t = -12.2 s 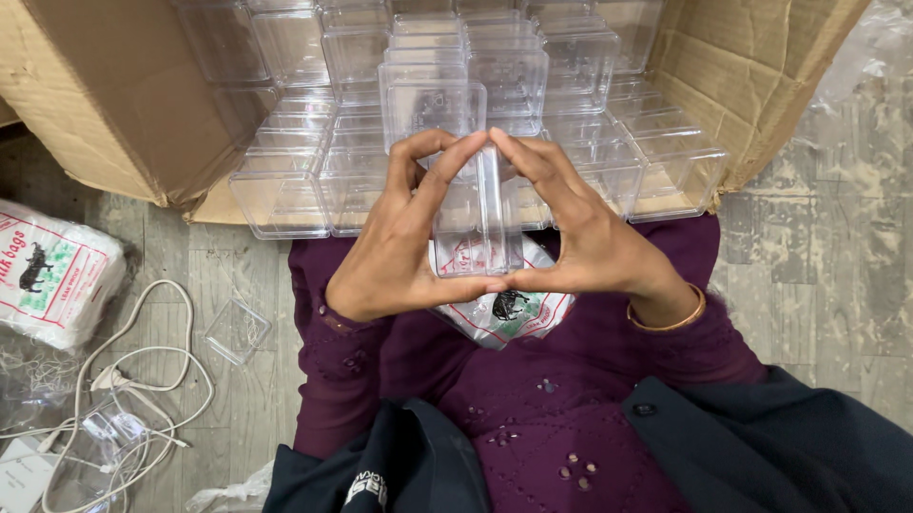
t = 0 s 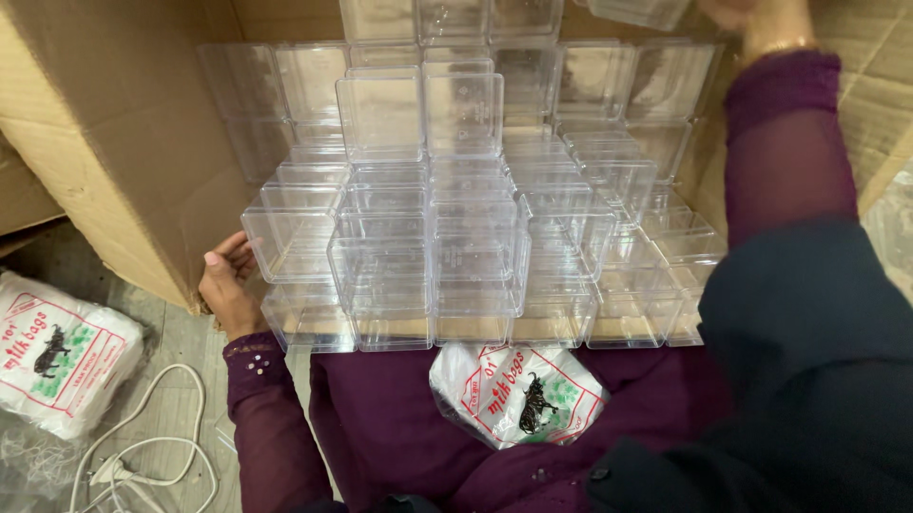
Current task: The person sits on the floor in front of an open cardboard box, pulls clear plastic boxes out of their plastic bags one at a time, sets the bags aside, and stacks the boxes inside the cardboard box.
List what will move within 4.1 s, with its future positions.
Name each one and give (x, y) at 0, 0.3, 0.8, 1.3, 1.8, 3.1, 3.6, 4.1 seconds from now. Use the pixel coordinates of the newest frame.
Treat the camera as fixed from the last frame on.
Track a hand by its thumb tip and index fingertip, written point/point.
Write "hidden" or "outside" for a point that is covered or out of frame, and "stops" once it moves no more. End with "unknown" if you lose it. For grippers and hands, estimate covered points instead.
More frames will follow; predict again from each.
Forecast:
clear plastic box: (378, 20) (378, 20) (378, 20) outside (397, 116) hidden hidden hidden
clear plastic box: (454, 20) (454, 20) (454, 20) outside hidden hidden hidden hidden
clear plastic box: hidden hidden hidden hidden hidden (388, 3) outside hidden
left hand: (206, 254)/(240, 236) (211, 252)/(244, 234) (332, 26)/outside outside (402, 112)/(358, 107) outside outside (351, 179)/(329, 117)

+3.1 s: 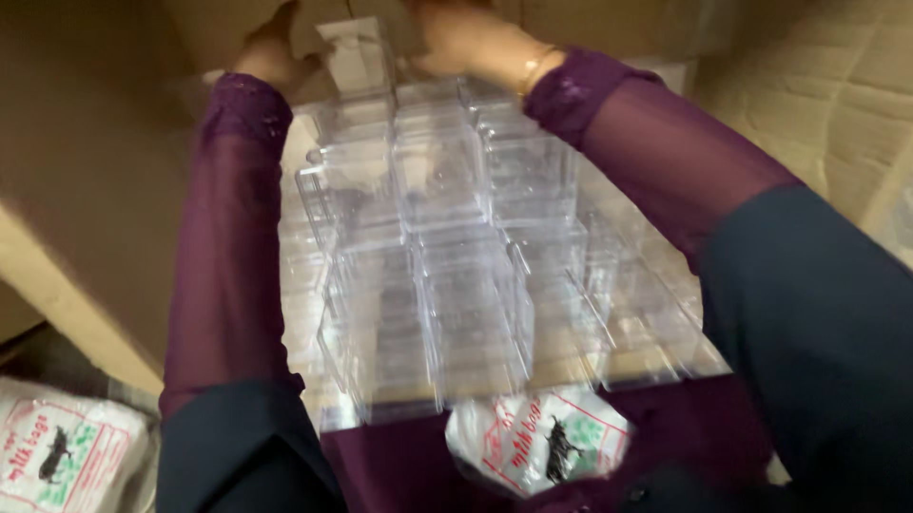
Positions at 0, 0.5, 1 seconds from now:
clear plastic box: (355, 57) (322, 45) hidden
left hand: (331, 52)/outside (268, 1)/(274, 23) (336, 258)/(304, 200)
right hand: (397, 66)/(399, 10) (472, 55)/(475, 28) (647, 108)/(654, 36)

